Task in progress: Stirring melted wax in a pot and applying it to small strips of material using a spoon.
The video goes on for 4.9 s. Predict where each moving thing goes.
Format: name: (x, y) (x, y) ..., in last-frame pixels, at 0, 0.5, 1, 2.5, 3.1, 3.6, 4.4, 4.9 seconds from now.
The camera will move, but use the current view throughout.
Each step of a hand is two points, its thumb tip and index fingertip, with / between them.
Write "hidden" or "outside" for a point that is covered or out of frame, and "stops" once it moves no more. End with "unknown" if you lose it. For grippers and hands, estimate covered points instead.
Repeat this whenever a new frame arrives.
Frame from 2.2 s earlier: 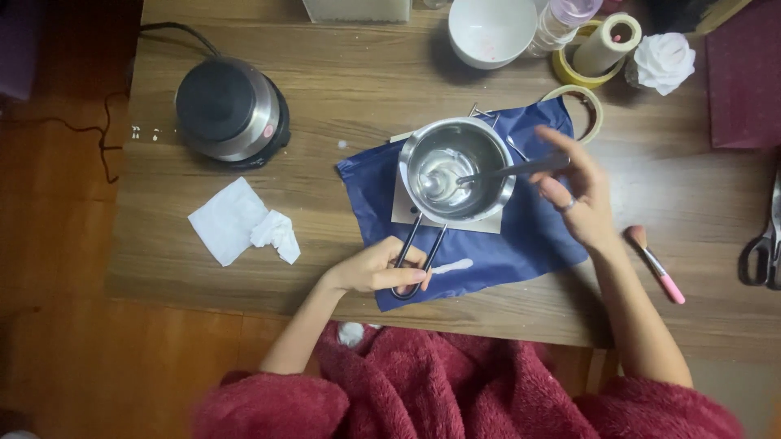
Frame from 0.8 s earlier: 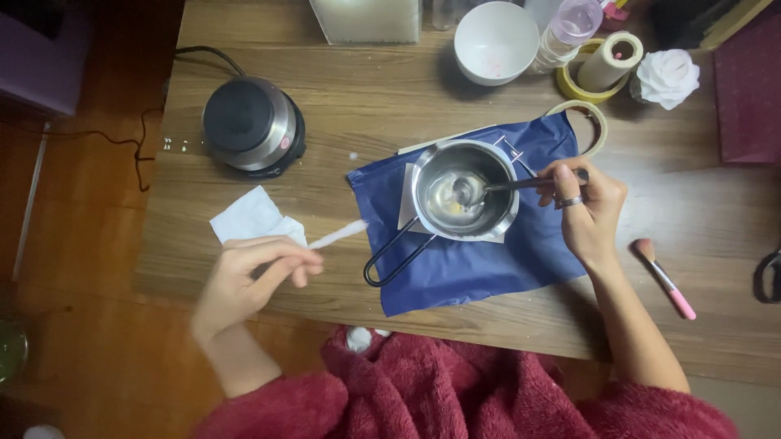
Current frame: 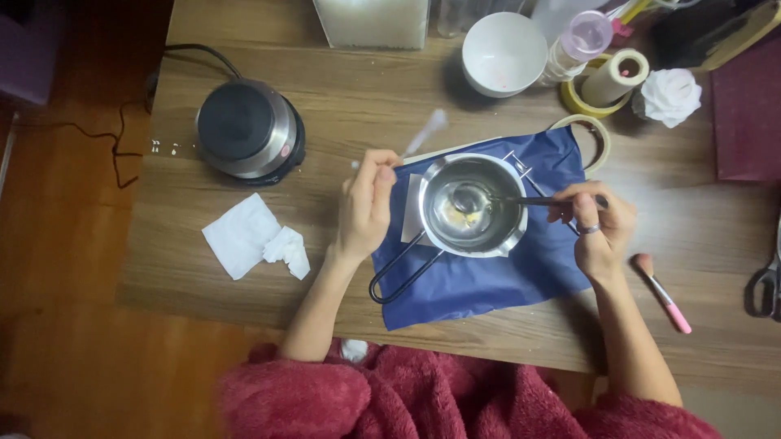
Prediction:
long metal spoon: (527, 200) (518, 206) (569, 179) (551, 187) (556, 193) (560, 181) (548, 201) (543, 219)
wax-coated white strip: (421, 137) (442, 174) (447, 194) (450, 198) (447, 195) (452, 195) (449, 193) (444, 191)
left hand: (382, 165)/(399, 163) (409, 173)/(410, 173) (415, 176)/(415, 187) (408, 177)/(421, 195) (404, 175)/(415, 192) (416, 181)/(418, 185) (425, 182)/(421, 189) (415, 179)/(413, 187)
right hand: (580, 194)/(556, 197) (573, 182)/(550, 191) (652, 150)/(633, 163) (626, 173)/(595, 184) (634, 187)/(601, 194) (650, 165)/(611, 177) (629, 207)/(595, 206) (629, 254)/(593, 236)

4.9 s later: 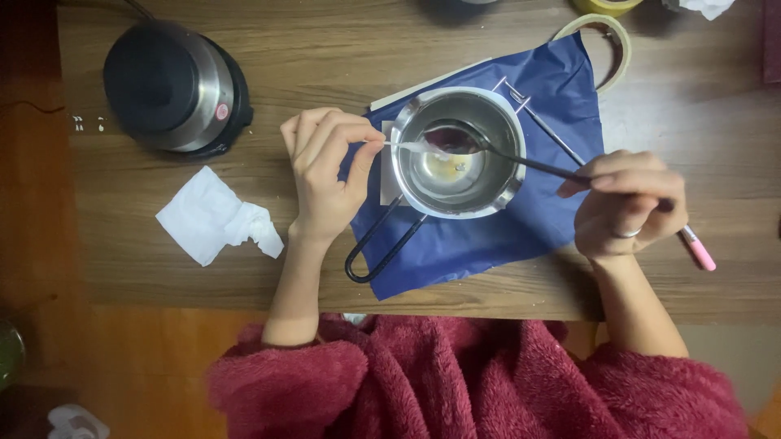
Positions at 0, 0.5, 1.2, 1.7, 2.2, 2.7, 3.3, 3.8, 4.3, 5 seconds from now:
long metal spoon: (543, 168) (530, 156) (515, 141) (567, 132) (543, 148) (545, 155) (541, 176) (548, 189) (532, 138) (557, 127)
wax-coated white strip: (416, 146) (419, 148) (411, 149) (422, 154) (415, 153) (415, 154) (413, 149) (419, 150) (417, 149) (406, 159)
left hand: (376, 136)/(378, 145) (378, 137)/(381, 147) (368, 138)/(378, 148) (387, 142)/(392, 149) (392, 144)/(399, 151) (383, 141)/(388, 146) (380, 138)/(388, 140) (374, 137)/(381, 138) (367, 135)/(377, 137) (377, 136)/(376, 118)
right hand: (653, 208)/(606, 183) (661, 209)/(610, 193) (582, 111)/(548, 124) (681, 112)/(634, 126) (659, 139)/(609, 145) (659, 158)/(615, 158) (653, 216)/(613, 191) (661, 254)/(633, 227) (602, 134)/(569, 133) (651, 111)/(619, 122)

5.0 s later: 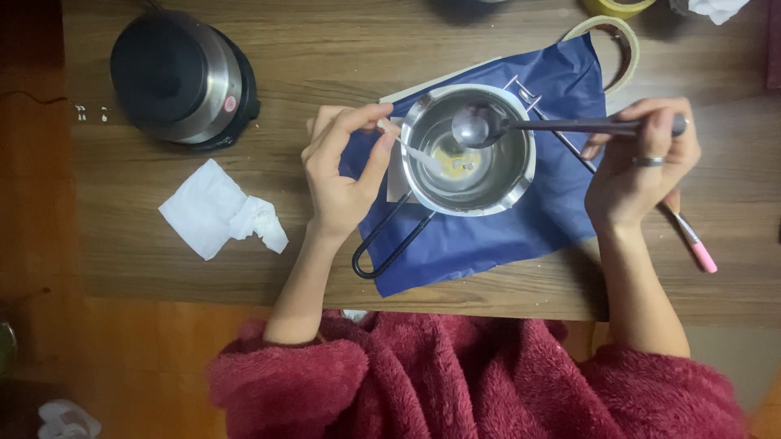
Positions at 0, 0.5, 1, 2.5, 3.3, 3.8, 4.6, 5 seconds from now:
long metal spoon: (566, 126) (548, 150) (545, 164) (521, 142) (574, 137) (552, 143) (538, 152) (545, 154)
left hand: (389, 130)/(389, 112) (409, 139)/(403, 129) (408, 138)/(401, 136) (391, 134)/(381, 137) (390, 135)/(379, 143) (408, 137)/(398, 139) (405, 136)/(395, 140) (395, 132)/(384, 135)
right hand: (662, 111)/(628, 122) (661, 153)/(617, 153) (647, 173)/(608, 169) (583, 126)/(554, 138) (677, 114)/(638, 131) (665, 136)/(616, 140) (637, 164)/(600, 160) (647, 172)/(609, 164)

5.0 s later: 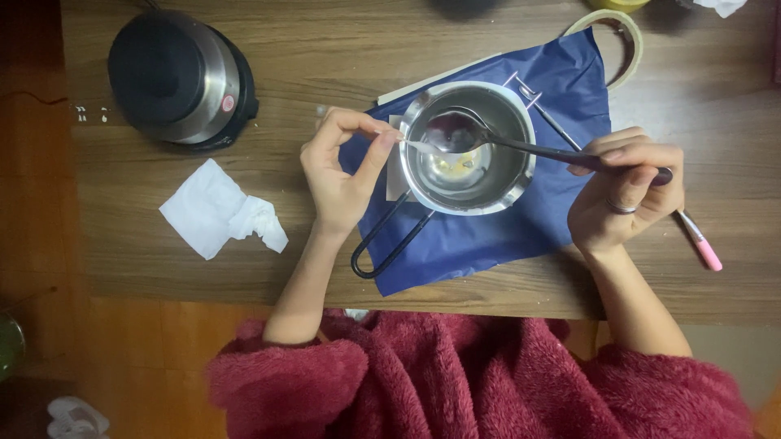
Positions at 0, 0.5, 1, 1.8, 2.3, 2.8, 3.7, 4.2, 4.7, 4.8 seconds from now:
long metal spoon: (544, 152) (549, 162) (527, 182) (538, 133) (521, 144) (558, 135) (542, 158) (533, 178) (556, 144) (554, 139)
left hand: (392, 131)/(381, 134) (383, 128)/(374, 134) (398, 134)/(387, 139) (388, 130)/(382, 133) (386, 130)/(380, 126) (384, 128)/(381, 123) (402, 135)/(399, 134) (396, 133)/(393, 129) (408, 132)/(408, 127) (410, 131)/(414, 124)
right hand: (649, 170)/(610, 162) (652, 190)/(614, 177) (615, 237)/(588, 206) (616, 133)/(585, 130) (590, 132)/(560, 136) (651, 114)/(615, 123) (641, 171)/(608, 166) (625, 224)/(594, 196) (641, 148)/(607, 147) (635, 144)/(604, 138)

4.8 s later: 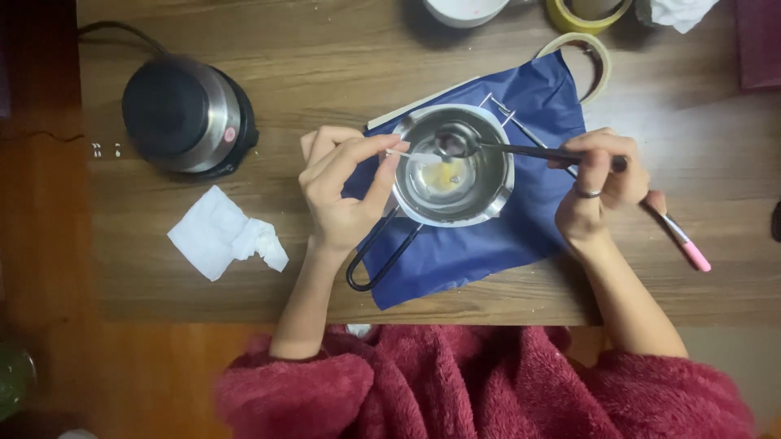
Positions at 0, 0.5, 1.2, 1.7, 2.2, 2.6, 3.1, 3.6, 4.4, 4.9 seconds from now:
long metal spoon: (530, 151) (511, 154) (538, 151) (547, 148) (529, 159) (524, 166) (528, 172) (517, 196) (517, 160) (520, 161)
left hand: (393, 150)/(396, 144) (392, 148)/(395, 135) (390, 145)/(393, 152) (408, 148)/(397, 156) (406, 145)/(400, 153) (397, 141)/(390, 151) (388, 137)/(385, 147) (385, 136)/(384, 146) (380, 141)/(382, 141) (380, 141)/(382, 141)
right hand: (602, 152)/(576, 148) (566, 144)/(542, 144) (617, 118)/(591, 130) (655, 136)/(609, 138) (620, 156)/(587, 159) (614, 177)/(585, 172) (619, 188)/(590, 182) (597, 245)/(571, 215) (578, 153)/(553, 151) (588, 130)/(563, 141)

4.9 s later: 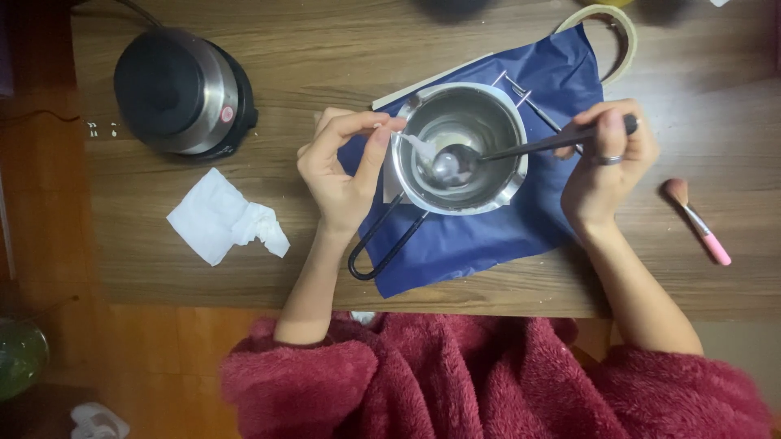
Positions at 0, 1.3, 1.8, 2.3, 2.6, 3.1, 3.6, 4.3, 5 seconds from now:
long metal spoon: (533, 146) (542, 154) (539, 171) (545, 166) (533, 150) (510, 152) (531, 152) (539, 152) (555, 147)
wax-coated white strip: (414, 141) (418, 137) (415, 135) (415, 136) (414, 138) (411, 137) (399, 132) (390, 133) (404, 129)
left hand: (383, 123)/(386, 123) (399, 126)/(402, 127) (385, 119)/(388, 124) (374, 118)/(381, 118) (370, 118)/(376, 121) (369, 114)/(372, 114) (339, 104)/(342, 111) (340, 103)/(342, 107) (353, 106)/(354, 106)
right hand: (610, 113)/(581, 124) (648, 176)/(614, 166) (638, 216)/(610, 189) (650, 237)/(607, 210) (602, 158)/(573, 147) (579, 118)/(548, 129) (608, 115)/(577, 129) (623, 115)/(592, 129) (652, 107)/(610, 119)

